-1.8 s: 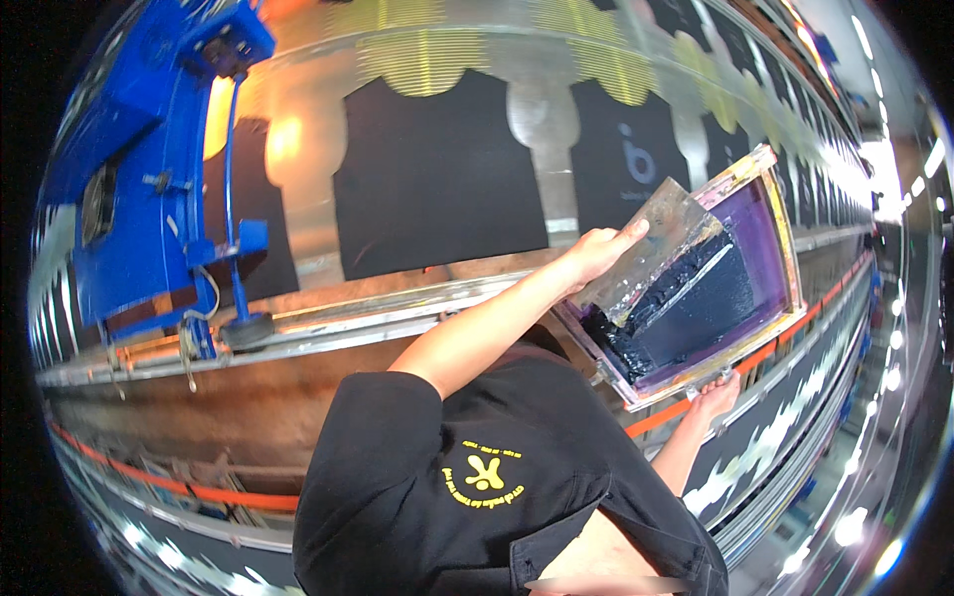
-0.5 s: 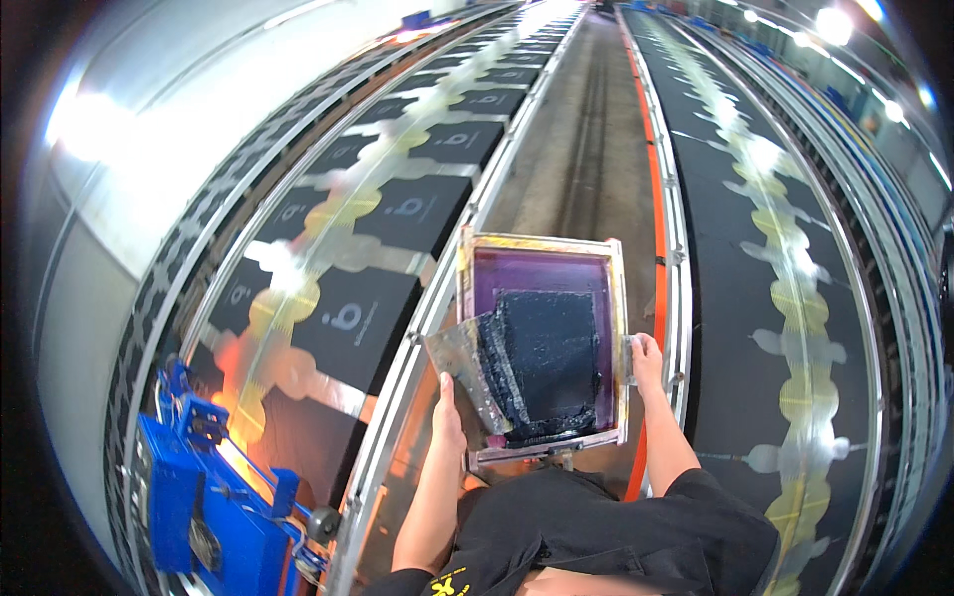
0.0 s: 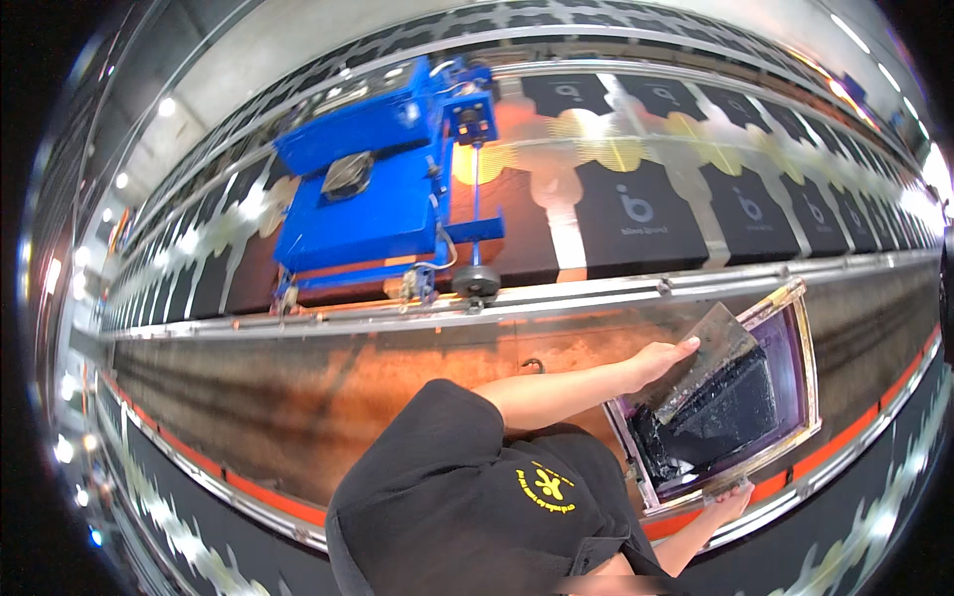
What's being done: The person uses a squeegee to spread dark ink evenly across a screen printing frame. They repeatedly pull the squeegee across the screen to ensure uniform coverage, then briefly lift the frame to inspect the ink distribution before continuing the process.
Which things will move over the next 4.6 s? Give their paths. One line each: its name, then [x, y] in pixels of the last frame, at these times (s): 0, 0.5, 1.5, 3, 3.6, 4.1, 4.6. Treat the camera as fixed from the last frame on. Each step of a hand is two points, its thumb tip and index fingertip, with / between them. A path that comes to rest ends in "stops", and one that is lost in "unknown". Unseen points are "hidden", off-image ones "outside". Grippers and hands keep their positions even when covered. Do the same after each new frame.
purple screen printing frame: [718, 402] [587, 199] [279, 371] [151, 316] [168, 167] [237, 156] [259, 168]
ink-stained metal squeegee: [698, 362] [483, 123] [196, 409] [99, 349] [111, 221] [195, 181] [203, 194]
left hand: [696, 339]/[689, 356] [450, 80]/[477, 92] [170, 403]/[192, 397] [81, 336]/[102, 330] [94, 213]/[118, 203] [178, 174]/[202, 171] [192, 177]/[216, 179]
right hand: [755, 486]/[749, 480] [685, 364]/[653, 371] [333, 47]/[339, 23] [121, 360]/[152, 331] [185, 143]/[207, 130] [288, 98]/[307, 93] [337, 132]/[352, 123]

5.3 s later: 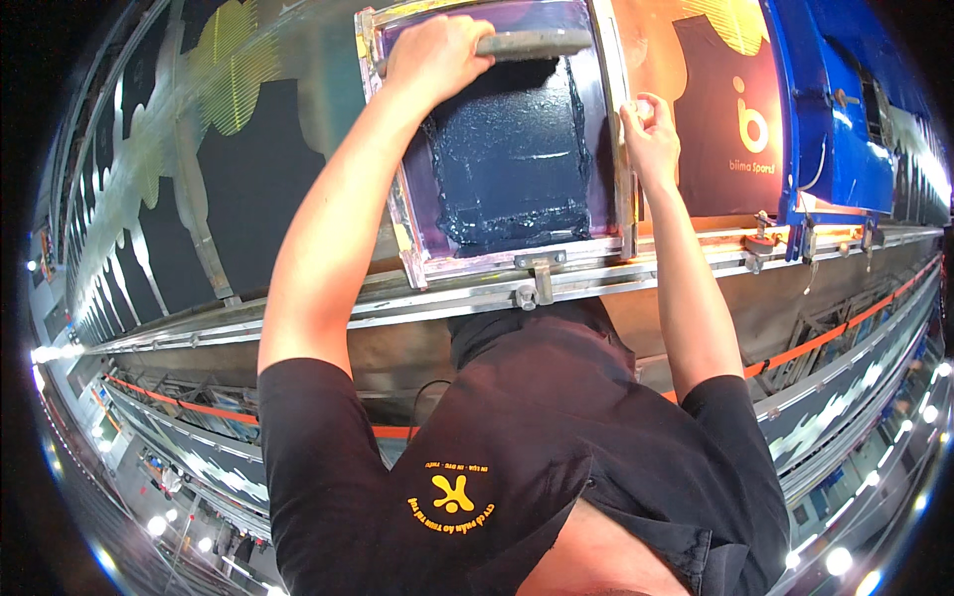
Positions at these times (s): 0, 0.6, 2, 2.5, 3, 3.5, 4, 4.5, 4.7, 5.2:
purple screen printing frame: [499, 137] [500, 143] [487, 130] [480, 137] [280, 169] [280, 185] [248, 203] [248, 203] [255, 200] [284, 182]
ink-stained metal squeegee: [484, 49] [490, 37] [480, 87] [508, 230] [303, 249] [255, 169] [254, 128] [288, 263] [270, 226] [254, 155]
left hand: [488, 61]/[485, 39] [469, 52]/[446, 43] [456, 99]/[467, 77] [476, 253]/[490, 223] [289, 274]/[292, 243] [245, 186]/[250, 162] [252, 140]/[255, 125] [278, 277]/[278, 254] [265, 240]/[267, 224] [246, 171]/[250, 149]
right hand: [621, 108]/[639, 99] [523, 49]/[547, 39] [619, 102]/[620, 99] [634, 74]/[633, 71] [362, 127]/[372, 120] [348, 151]/[364, 139] [260, 126]/[270, 103] [316, 273]/[305, 254] [319, 173]/[333, 161] [360, 140]/[372, 132]

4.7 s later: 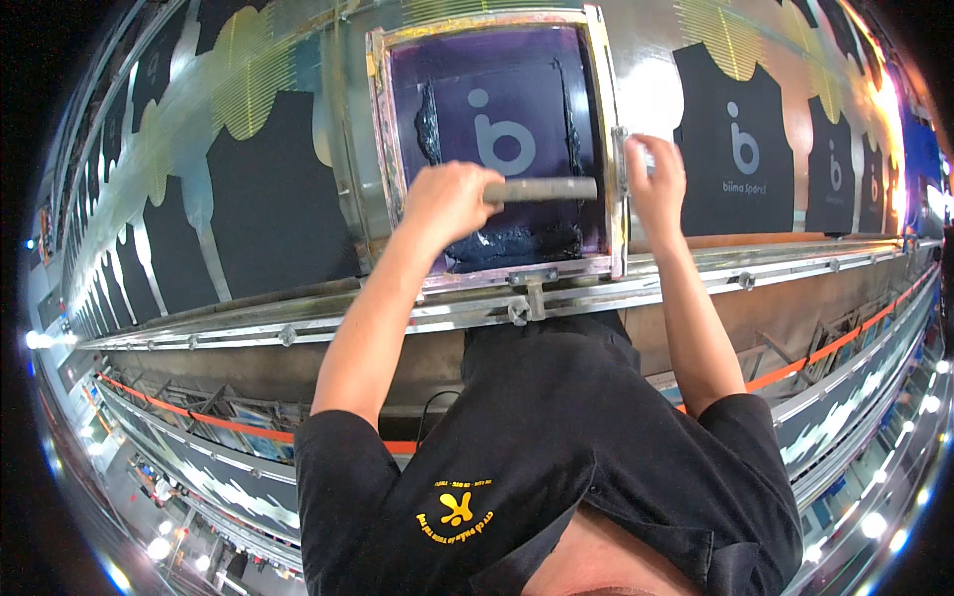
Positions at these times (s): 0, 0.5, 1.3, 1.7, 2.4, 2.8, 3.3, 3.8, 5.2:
purple screen printing frame: [499, 149] [503, 142] [343, 171] [308, 173] [300, 187] [300, 187] [335, 174] [323, 171] [204, 220]
ink-stained metal squeegee: [507, 191] [498, 92] [376, 257] [328, 257] [294, 112] [312, 244] [292, 133] [318, 248] [185, 255]
left hand: [497, 208]/[498, 187] [477, 109]/[492, 83] [357, 282]/[361, 247] [303, 274]/[316, 249] [291, 124]/[295, 111] [301, 264]/[308, 238] [281, 151]/[287, 133] [304, 275]/[306, 244] [179, 265]/[184, 249]
right hand: [626, 144]/[634, 136] [635, 123]/[636, 119] [475, 121]/[477, 114] [406, 143]/[420, 132] [302, 115]/[310, 92] [342, 263]/[324, 238] [411, 140]/[423, 136] [405, 130]/[417, 121] [228, 194]/[240, 185]

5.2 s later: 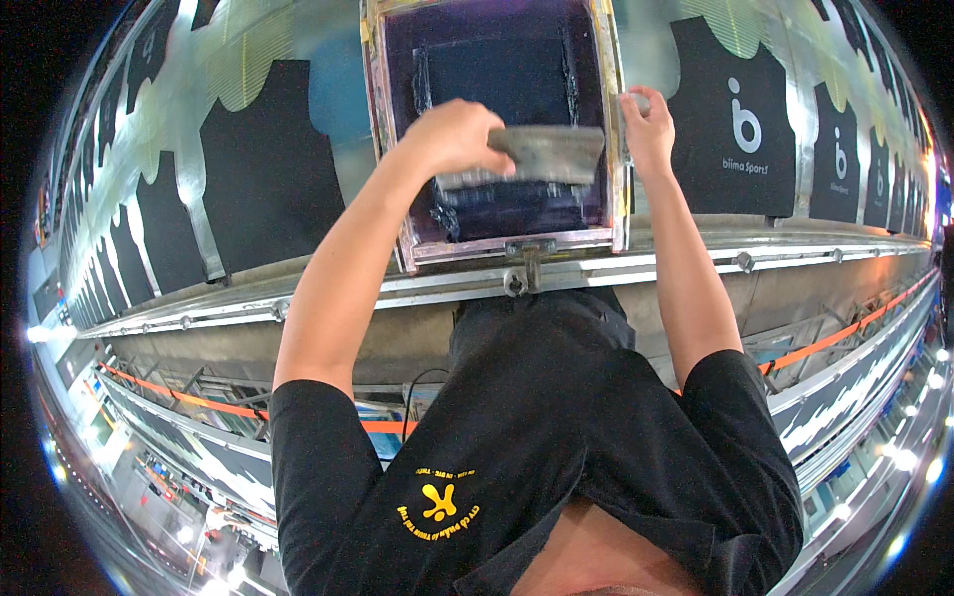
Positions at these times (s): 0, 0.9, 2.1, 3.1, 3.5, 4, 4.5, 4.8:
purple screen printing frame: [499, 116] [497, 131] [492, 105] [254, 158] [266, 167] [254, 179] [248, 173] [274, 162]
ink-stained metal squeegee: [519, 156] [503, 87] [508, 176] [264, 233] [244, 107] [249, 150] [249, 197] [236, 115]
left hand: [508, 171]/[495, 147] [484, 95]/[473, 85] [472, 194]/[487, 168] [243, 253]/[249, 225] [232, 127]/[239, 107] [242, 165]/[246, 148] [240, 212]/[244, 195] [228, 137]/[234, 115]
right hand: [622, 94]/[631, 90] [532, 94]/[544, 76] [629, 86]/[631, 82] [332, 123]/[346, 113] [330, 122]/[354, 109] [266, 154]/[266, 138] [308, 147]/[323, 133] [351, 118]/[366, 111]

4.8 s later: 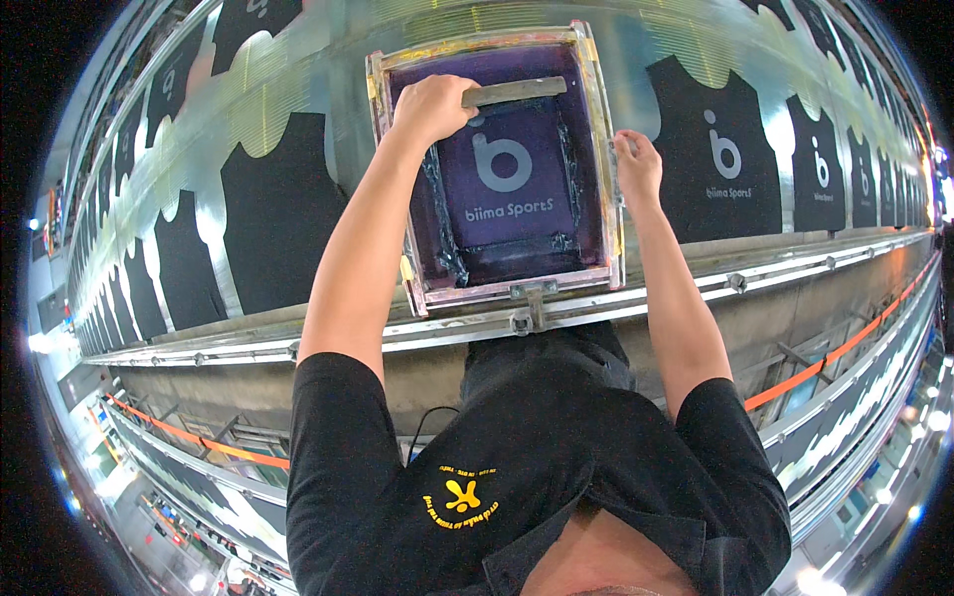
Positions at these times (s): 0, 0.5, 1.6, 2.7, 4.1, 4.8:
purple screen printing frame: [499, 164] [495, 171] [278, 223] [258, 224] [209, 255] [194, 267]
ink-stained metal squeegee: [489, 94] [517, 266] [259, 215] [275, 285] [222, 316] [166, 250]
left hand: [474, 115]/[479, 94] [491, 286]/[504, 252] [252, 230]/[255, 210] [273, 294]/[276, 281] [216, 325]/[214, 305] [162, 259]/[164, 249]
right hand: [616, 137]/[618, 134] [619, 127]/[620, 124] [350, 185]/[366, 176] [286, 284]/[295, 266] [254, 210]/[263, 199] [214, 246]/[225, 233]

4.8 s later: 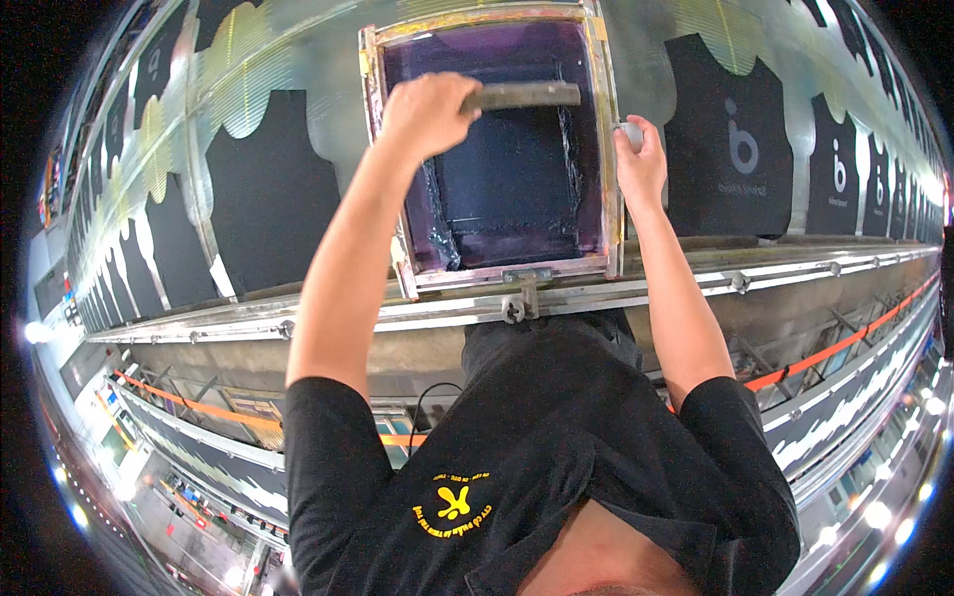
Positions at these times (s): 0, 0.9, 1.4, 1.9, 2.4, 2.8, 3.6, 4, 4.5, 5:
purple screen printing frame: [495, 149] [498, 148] [501, 146] [500, 132] [384, 160] [270, 203] [259, 213] [259, 213] [272, 202] [278, 190]
ink-stained metal squeegee: [495, 97] [510, 230] [500, 85] [512, 221] [401, 257] [287, 286] [253, 133] [262, 215] [251, 209] [247, 192]
left hand: [473, 111]/[477, 95] [489, 245]/[496, 217] [474, 101]/[486, 80] [481, 237]/[503, 208] [383, 276]/[389, 242] [277, 303]/[275, 277] [243, 152]/[245, 134] [256, 226]/[258, 206] [243, 226]/[246, 209] [235, 211]/[243, 184]
right hand: [617, 130]/[629, 120] [547, 240]/[545, 218] [627, 123]/[633, 119] [634, 113]/[636, 108] [521, 102]/[528, 94] [362, 150]/[374, 138] [251, 142]/[264, 116] [285, 220]/[276, 205] [340, 163]/[359, 149] [352, 149]/[367, 139]

